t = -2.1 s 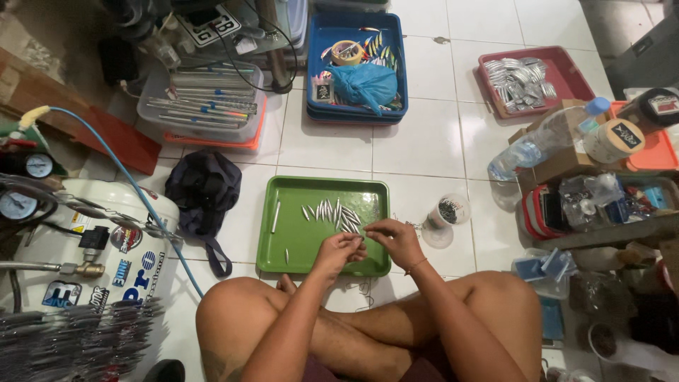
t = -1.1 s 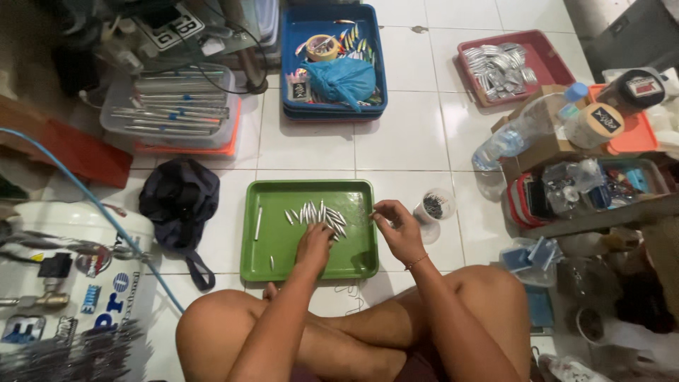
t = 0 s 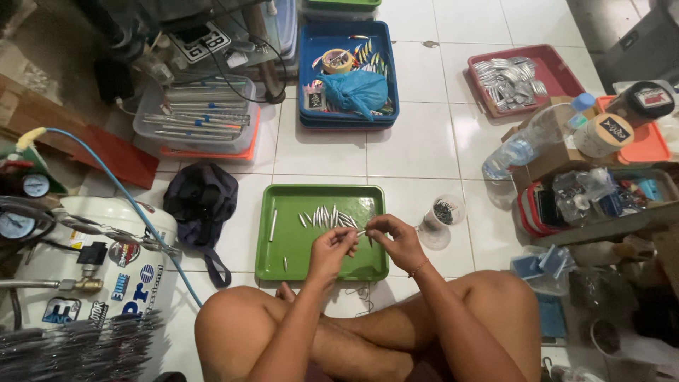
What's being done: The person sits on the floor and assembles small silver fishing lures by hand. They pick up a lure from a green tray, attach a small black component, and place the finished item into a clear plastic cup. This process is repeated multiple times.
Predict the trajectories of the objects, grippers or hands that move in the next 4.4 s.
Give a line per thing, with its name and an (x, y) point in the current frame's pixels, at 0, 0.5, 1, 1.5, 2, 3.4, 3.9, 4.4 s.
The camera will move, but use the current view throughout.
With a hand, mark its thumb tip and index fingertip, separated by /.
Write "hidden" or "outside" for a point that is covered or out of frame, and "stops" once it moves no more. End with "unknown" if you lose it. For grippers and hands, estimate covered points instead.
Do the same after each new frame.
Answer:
string of linked silver lures: (367, 237) (354, 232) (344, 236) (345, 239) (348, 241) (359, 236) (393, 228) (386, 228)
left hand: (353, 234)/(354, 231) (355, 229)/(354, 225) (339, 227)/(338, 221) (345, 229)/(343, 227) (348, 237)/(345, 229) (360, 235)/(362, 230) (340, 265)/(348, 238) (336, 262)/(331, 252)
right hand: (369, 232)/(367, 223) (377, 223)/(379, 215) (396, 237)/(394, 235) (393, 238)/(394, 239) (390, 241)/(394, 240) (362, 231)/(359, 225) (396, 208)/(393, 203) (385, 215)/(382, 209)

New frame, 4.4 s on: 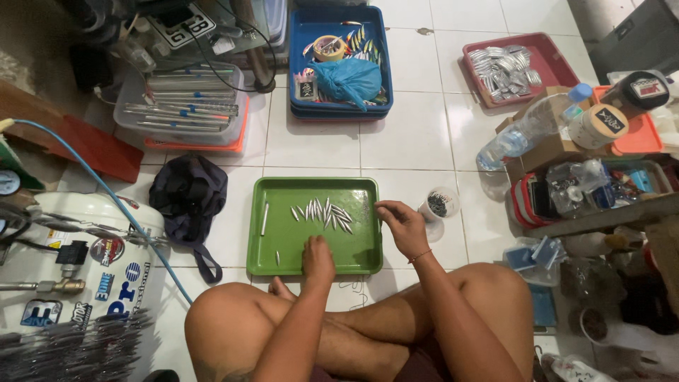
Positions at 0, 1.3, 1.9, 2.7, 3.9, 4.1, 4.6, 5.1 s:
string of linked silver lures: (380, 222) (351, 227) (350, 229) (348, 229) (340, 227) stops
left hand: (329, 256)/(324, 246) (341, 225)/(336, 217) (341, 221)/(337, 219) (345, 222)/(344, 218) (338, 220)/(337, 214) stops
right hand: (379, 209)/(376, 203) (351, 232)/(351, 223) (352, 233)/(353, 226) (378, 211)/(378, 203) (395, 236)/(395, 242) (393, 237)/(393, 238) (401, 233)/(406, 219) (405, 241)/(401, 232)

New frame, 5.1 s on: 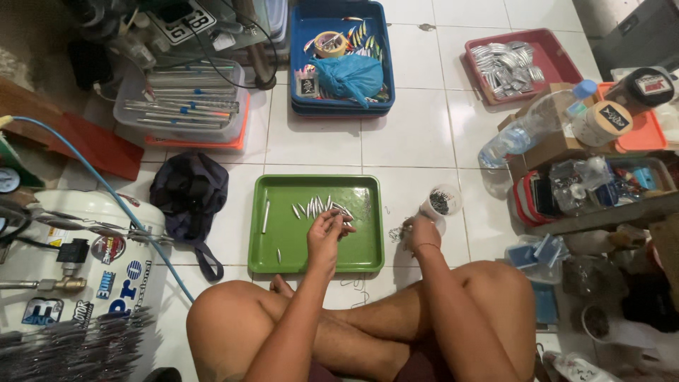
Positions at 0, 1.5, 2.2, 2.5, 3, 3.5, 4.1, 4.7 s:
string of linked silver lures: (344, 224) (346, 228) (347, 228) (348, 227) (356, 226) (361, 222) (388, 206) (383, 213)
left hand: (339, 217)/(338, 210) (351, 220)/(349, 214) (348, 219)/(348, 213) (348, 220)/(348, 214) (359, 224)/(357, 216) (361, 224)/(362, 220) (337, 253)/(345, 226) (329, 243)/(334, 238)
right hand: (408, 238)/(403, 229) (401, 212)/(396, 208) (408, 208)/(405, 209) (395, 217)/(397, 218) (372, 218)/(367, 211) (368, 221)/(363, 214) (401, 202)/(397, 198) (394, 204)/(393, 199)

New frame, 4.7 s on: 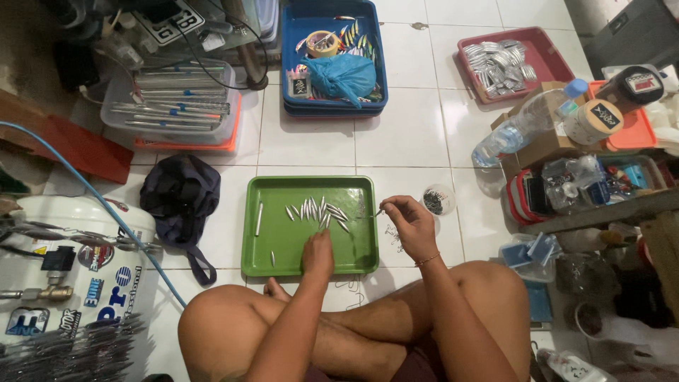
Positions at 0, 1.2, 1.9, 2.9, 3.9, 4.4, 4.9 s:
string of linked silver lures: (377, 214) (359, 224) (355, 221) (345, 226) (330, 218) (331, 224) (337, 221)
small silver lure: (324, 224) (343, 223) (351, 218) hidden hidden hidden hidden
left hand: (323, 244)/(328, 239) (343, 227)/(347, 223) (343, 224)/(342, 217) (340, 217)/(347, 213) (322, 212)/(328, 206) (326, 213)/(333, 207) (333, 218)/(336, 213)
right hand: (387, 205)/(386, 200) (363, 218)/(361, 211) (362, 221)/(361, 213) (363, 216)/(362, 209) (392, 243)/(395, 238) (392, 232)/(391, 231) (392, 230)/(400, 230)

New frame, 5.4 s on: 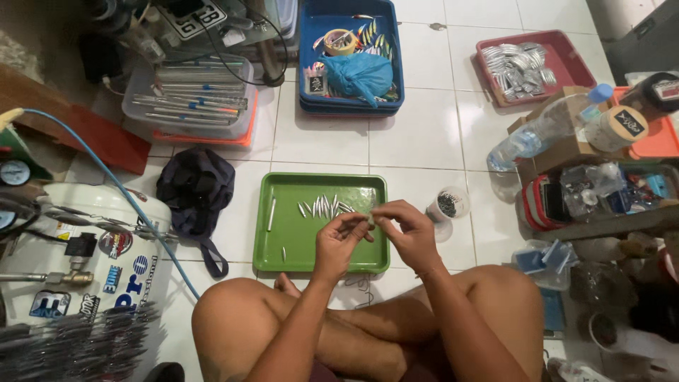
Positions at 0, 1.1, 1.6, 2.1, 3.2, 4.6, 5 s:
string of linked silver lures: (368, 221) (380, 217) (391, 218) (392, 224) (370, 226) (361, 224) (369, 223)
small silver lure: hidden hidden hidden (333, 217) (362, 219) hidden hidden
left hand: (369, 224)/(367, 216) (338, 216)/(340, 202) (337, 244)/(339, 242) (341, 217)/(338, 213) (371, 223)/(368, 214) (354, 213)/(357, 206) (378, 225)/(375, 219)
right hand: (377, 216)/(374, 208) (397, 211)/(392, 206) (399, 210)/(397, 205) (398, 211)/(394, 206) (367, 236)/(367, 229) (362, 231)/(362, 226) (373, 234)/(371, 227)

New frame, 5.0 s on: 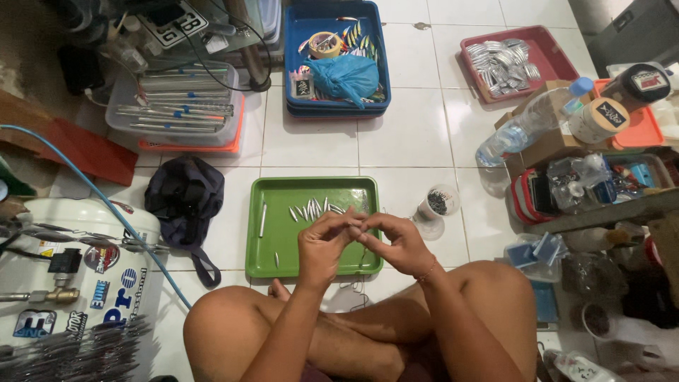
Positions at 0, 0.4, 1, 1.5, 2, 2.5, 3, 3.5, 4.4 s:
string of linked silver lures: (355, 226) (343, 227) (332, 234) (326, 229) (328, 227) (341, 225) (356, 222) (359, 219) (50, 239)
left hand: (364, 228)/(361, 222) (341, 222)/(346, 221) (330, 217)/(333, 212) (321, 213)/(325, 208) (324, 215)/(325, 209) (341, 220)/(342, 214) (355, 225)/(353, 217) (359, 226)/(356, 218) (41, 200)/(42, 198)
right hand: (361, 237)/(358, 230) (403, 219)/(405, 215) (397, 242)/(398, 238) (401, 244)/(400, 247) (402, 246)/(402, 250) (388, 207)/(391, 196) (363, 218)/(360, 210) (368, 217)/(367, 207) (362, 252)/(358, 246)

